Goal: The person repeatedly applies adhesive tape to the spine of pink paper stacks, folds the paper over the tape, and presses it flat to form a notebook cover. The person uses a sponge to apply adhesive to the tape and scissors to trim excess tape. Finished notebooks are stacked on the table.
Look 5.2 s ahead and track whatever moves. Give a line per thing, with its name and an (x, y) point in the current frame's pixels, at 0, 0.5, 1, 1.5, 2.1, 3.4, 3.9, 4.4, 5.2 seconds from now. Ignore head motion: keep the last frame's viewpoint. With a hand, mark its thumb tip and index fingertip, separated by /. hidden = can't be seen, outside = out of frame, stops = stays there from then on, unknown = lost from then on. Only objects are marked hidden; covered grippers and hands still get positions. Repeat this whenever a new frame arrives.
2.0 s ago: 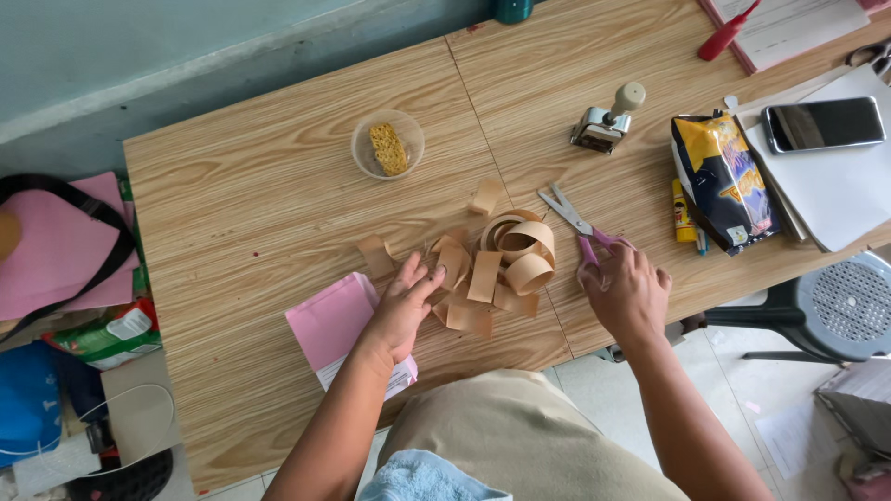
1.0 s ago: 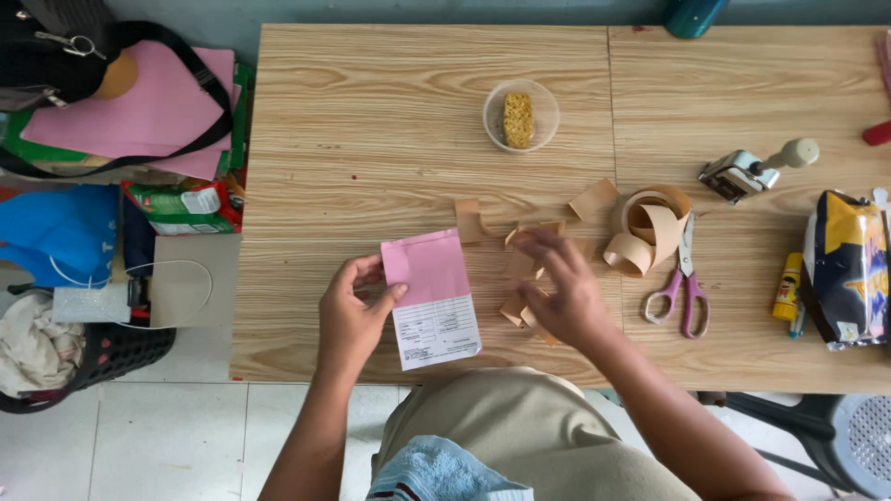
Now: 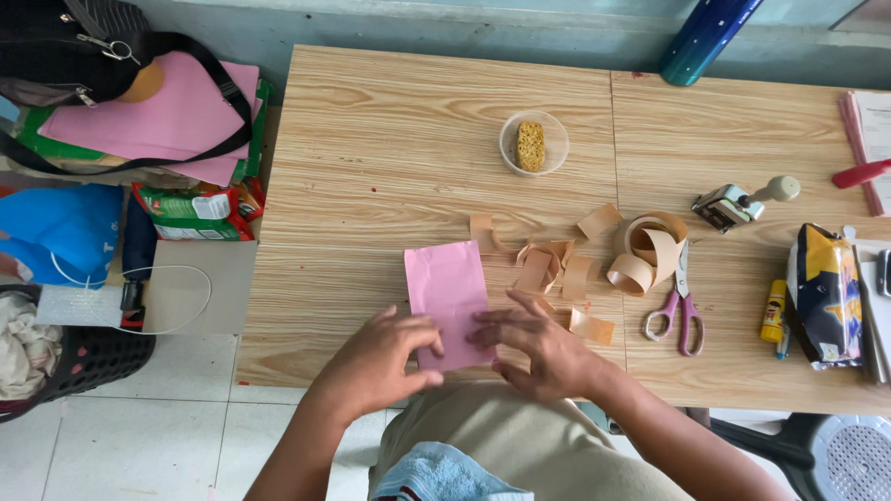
clear plastic bowl with yellow sponge: (533, 143) (533, 143) (533, 143) (529, 140) (499, 169) (472, 286) stops
stack of pink paper pads: (450, 309) (454, 312) (389, 313) (358, 314) stops
pink notebook with cardboard back: (450, 305) (452, 308) (388, 309) (352, 312) stops
strip of brown paper tape: hidden hidden hidden hidden hidden (475, 305) (476, 309) (475, 297) (474, 276)
left hand: (443, 385)/(437, 362) (466, 281)/(468, 239) (362, 301)/(344, 297) (410, 428)/(415, 408) (487, 290)/(485, 280) (460, 302)/(450, 286) (488, 338)/(471, 288) (469, 334)/(495, 305) (465, 297)/(451, 273)
right hand: (493, 368)/(477, 343) (493, 388)/(500, 354) (451, 299)/(449, 288) (526, 174)/(515, 148) (521, 203)/(521, 203) (491, 320)/(504, 309) (491, 317)/(491, 309) (499, 338)/(500, 330) (495, 320)/(504, 304)

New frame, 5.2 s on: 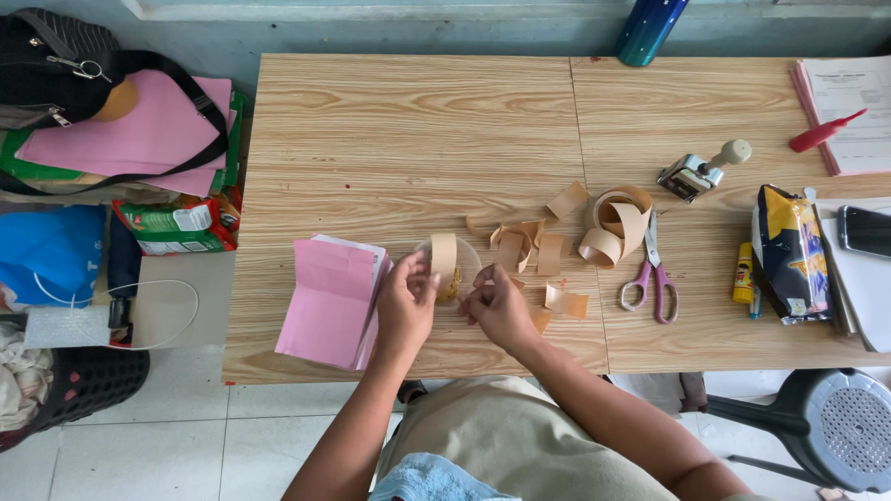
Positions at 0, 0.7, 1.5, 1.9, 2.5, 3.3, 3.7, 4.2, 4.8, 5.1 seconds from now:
strip of brown paper tape: (444, 257) (452, 262) (439, 283) (469, 284) (422, 325) (298, 377) (297, 366) (304, 362) stops
left hand: (436, 279)/(421, 257) (444, 285)/(435, 270) (444, 317)/(419, 263) (464, 316)/(426, 259) (386, 337)/(383, 332) (266, 367)/(257, 369) (269, 360)/(254, 353) (277, 351)/(265, 344) (281, 349)/(276, 342) (282, 347)/(279, 341)
right hand: (469, 300)/(476, 283) (454, 297)/(449, 279) (444, 310)/(446, 303) (500, 277)/(487, 269) (471, 318)/(468, 292) (334, 383)/(339, 396) (333, 364)/(347, 388) (334, 361)/(346, 377) stops

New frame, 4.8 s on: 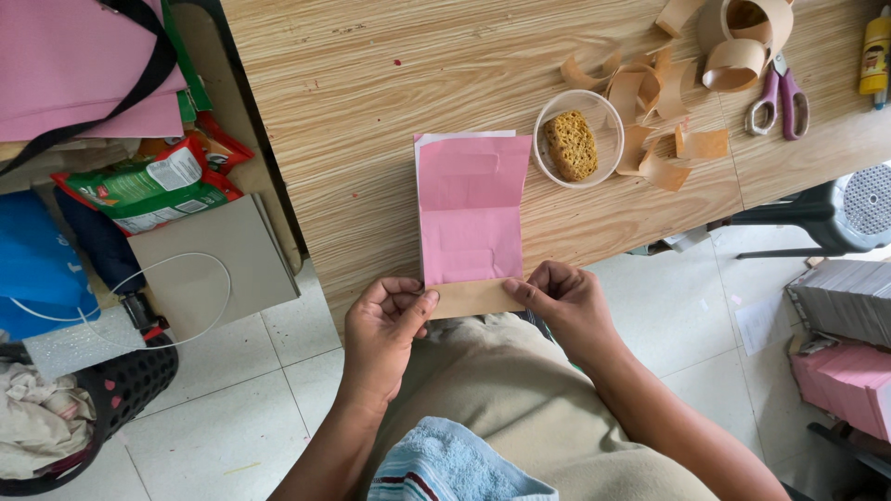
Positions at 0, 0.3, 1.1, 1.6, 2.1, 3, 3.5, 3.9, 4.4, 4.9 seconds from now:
pink notebook with cardboard back: (471, 212) (471, 212) (470, 214) (469, 218) (470, 222) (496, 302) (469, 240) (465, 237) (469, 238) (474, 231)
strip of brown paper tape: (473, 298) (473, 295) (471, 297) (470, 299) (474, 301) (530, 387) (463, 161) (455, 157) (453, 151) (455, 150)
left hand: (433, 293)/(417, 286) (433, 290)/(419, 284) (428, 287)/(414, 287) (451, 283)/(413, 268) (396, 303)/(399, 281) (486, 386)/(500, 345) (441, 174)/(438, 147) (439, 168)/(434, 146) (444, 169)/(445, 157) (456, 216)/(444, 142)
right hand: (502, 286)/(526, 304) (505, 282)/(527, 301) (506, 281)/(523, 290) (484, 278)/(515, 257) (551, 273)/(542, 253) (589, 392)/(554, 346) (476, 168)/(479, 148) (480, 160)/(478, 146) (476, 169)/(465, 157) (489, 194)/(476, 147)

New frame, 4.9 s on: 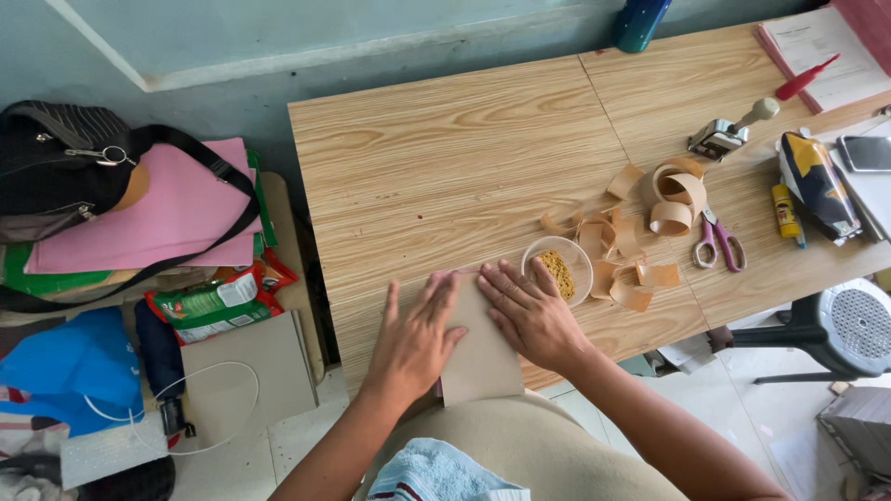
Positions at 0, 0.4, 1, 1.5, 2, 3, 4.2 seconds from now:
pink notebook with cardboard back: (479, 341) (472, 342) (474, 339) (470, 336) (415, 316) (357, 161) (357, 161)
strip of brown paper tape: (463, 281) (464, 280) (465, 279) (457, 276) (398, 258) (318, 143) (318, 143)
left hand: (465, 329)/(456, 277) (440, 315)/(406, 284) (448, 328)/(396, 278) (435, 332)/(418, 301) (396, 300)/(386, 289) (443, 273)/(429, 243) (561, 269)/(568, 255)
right hand: (489, 313)/(478, 281) (456, 335)/(455, 278) (495, 349)/(514, 291) (493, 318)/(497, 288) (500, 319)/(489, 281) (622, 288)/(629, 283) (567, 277)/(568, 272)

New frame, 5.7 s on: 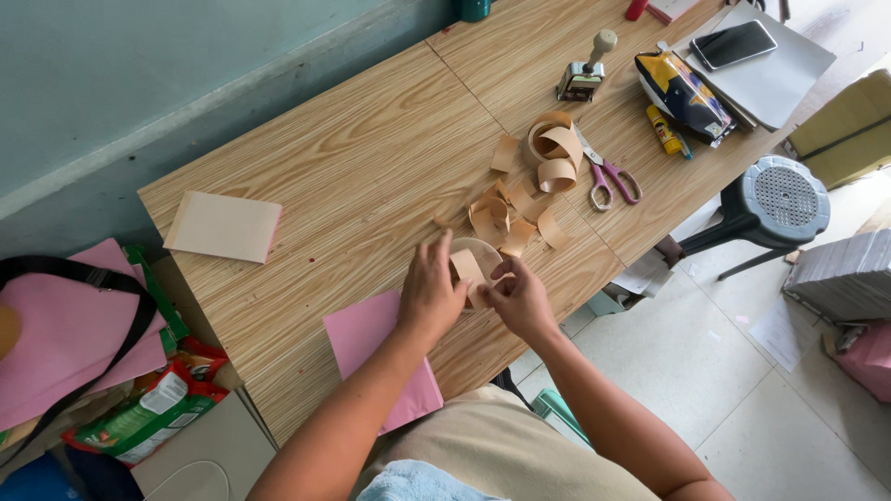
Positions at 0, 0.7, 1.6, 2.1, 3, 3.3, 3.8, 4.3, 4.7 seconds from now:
pink notebook with cardboard back: (377, 354) (377, 354) (377, 354) (377, 354) (377, 354) (377, 354) (375, 370) (377, 372) (375, 378)
strip of brown paper tape: (469, 273) (486, 305) (395, 445) (396, 443) stops
left hand: (466, 280)/(447, 231) (468, 296)/(477, 292) (367, 448)/(367, 449) (370, 442)/(360, 442) (366, 438)/(362, 438) (367, 438)/(361, 437) (362, 421)/(348, 424) (374, 427)/(352, 416) (328, 458)/(343, 428)
right hand: (479, 288)/(493, 277) (494, 318)/(493, 301) (442, 410)/(452, 391) (446, 410)/(456, 395) (442, 412)/(446, 394) (444, 412)/(447, 392) (427, 393)/(441, 376) (426, 408)/(430, 374) (456, 397)/(440, 392)

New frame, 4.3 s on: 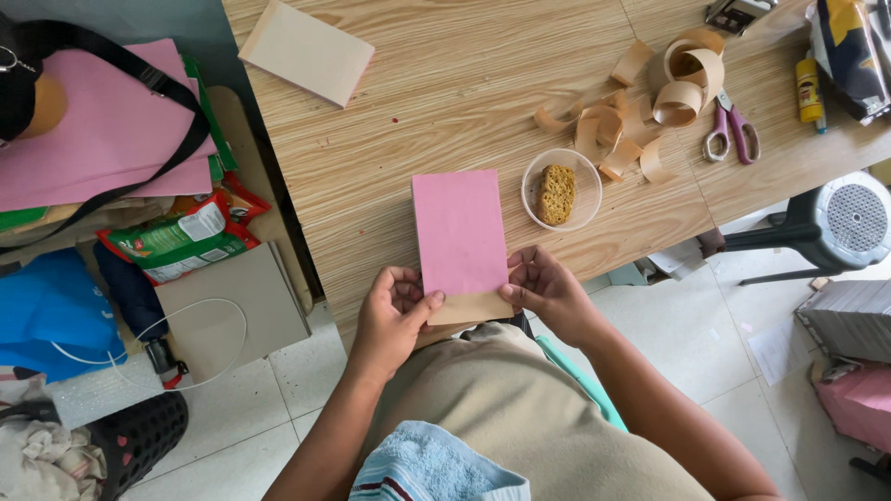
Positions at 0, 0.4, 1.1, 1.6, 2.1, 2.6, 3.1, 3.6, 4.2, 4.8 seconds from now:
pink notebook with cardboard back: (461, 241) (464, 243) (477, 271) (458, 255) (456, 253) (463, 249) (459, 258) (454, 249) (464, 218) (504, 236)
strip of brown paper tape: (469, 308) (472, 305) (492, 324) (451, 186) (445, 179) (445, 180) (445, 180) (445, 181) (433, 159) (458, 178)
left hand: (442, 294)/(417, 280) (398, 307)/(420, 283) (471, 333)/(479, 310) (432, 196)/(432, 179) (435, 192)/(434, 173) (457, 228)/(437, 179) (458, 238)/(437, 177) (436, 241)/(418, 216) (431, 216)/(435, 188) (450, 187)/(466, 197)
right hand: (498, 292)/(506, 262) (532, 289)/(516, 280) (525, 328)/(507, 305) (462, 199)/(463, 175) (461, 196)/(459, 175) (462, 235)/(469, 176) (438, 246)/(444, 182) (473, 253)/(493, 187) (495, 249)/(466, 186) (750, 113)/(787, 99)

